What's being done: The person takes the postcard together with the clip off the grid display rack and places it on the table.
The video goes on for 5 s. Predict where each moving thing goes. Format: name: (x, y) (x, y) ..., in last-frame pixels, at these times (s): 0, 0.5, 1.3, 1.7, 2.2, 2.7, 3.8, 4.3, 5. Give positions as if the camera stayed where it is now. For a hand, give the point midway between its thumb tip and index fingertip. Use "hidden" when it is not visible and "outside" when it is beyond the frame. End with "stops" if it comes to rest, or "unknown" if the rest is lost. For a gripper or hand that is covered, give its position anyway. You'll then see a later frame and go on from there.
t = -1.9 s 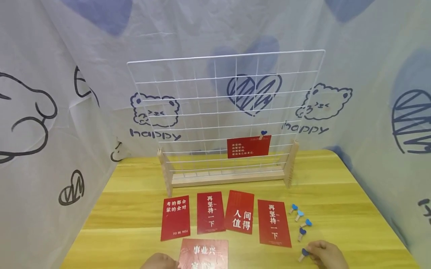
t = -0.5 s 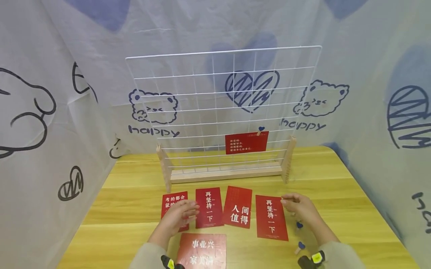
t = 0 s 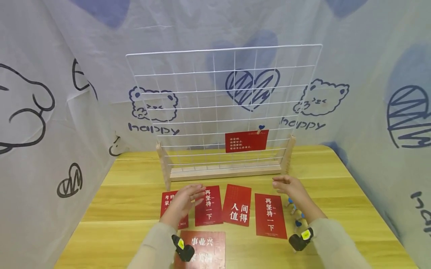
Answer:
left hand: (202, 183) (212, 169) (219, 155) (221, 150) (225, 148) (226, 149) (224, 152) (225, 150) (221, 151)
right hand: (269, 177) (265, 164) (262, 139) (261, 128) (257, 127) stops

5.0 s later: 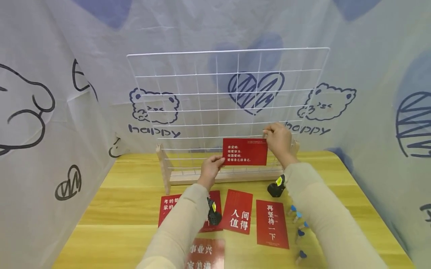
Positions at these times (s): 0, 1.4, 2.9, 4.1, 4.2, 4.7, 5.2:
red postcard with four lines of small white text: (244, 152) (242, 179) (244, 225) (253, 250) (253, 252) (258, 265) hidden
wooden clip with dark blue heart: (265, 134) (276, 159) (284, 205) (309, 244) (309, 246) (309, 246) hidden
left hand: (223, 155) (218, 183) (220, 225) (227, 243) (227, 245) (231, 259) unknown
right hand: (261, 130) (271, 154) (283, 196) (304, 235) stops

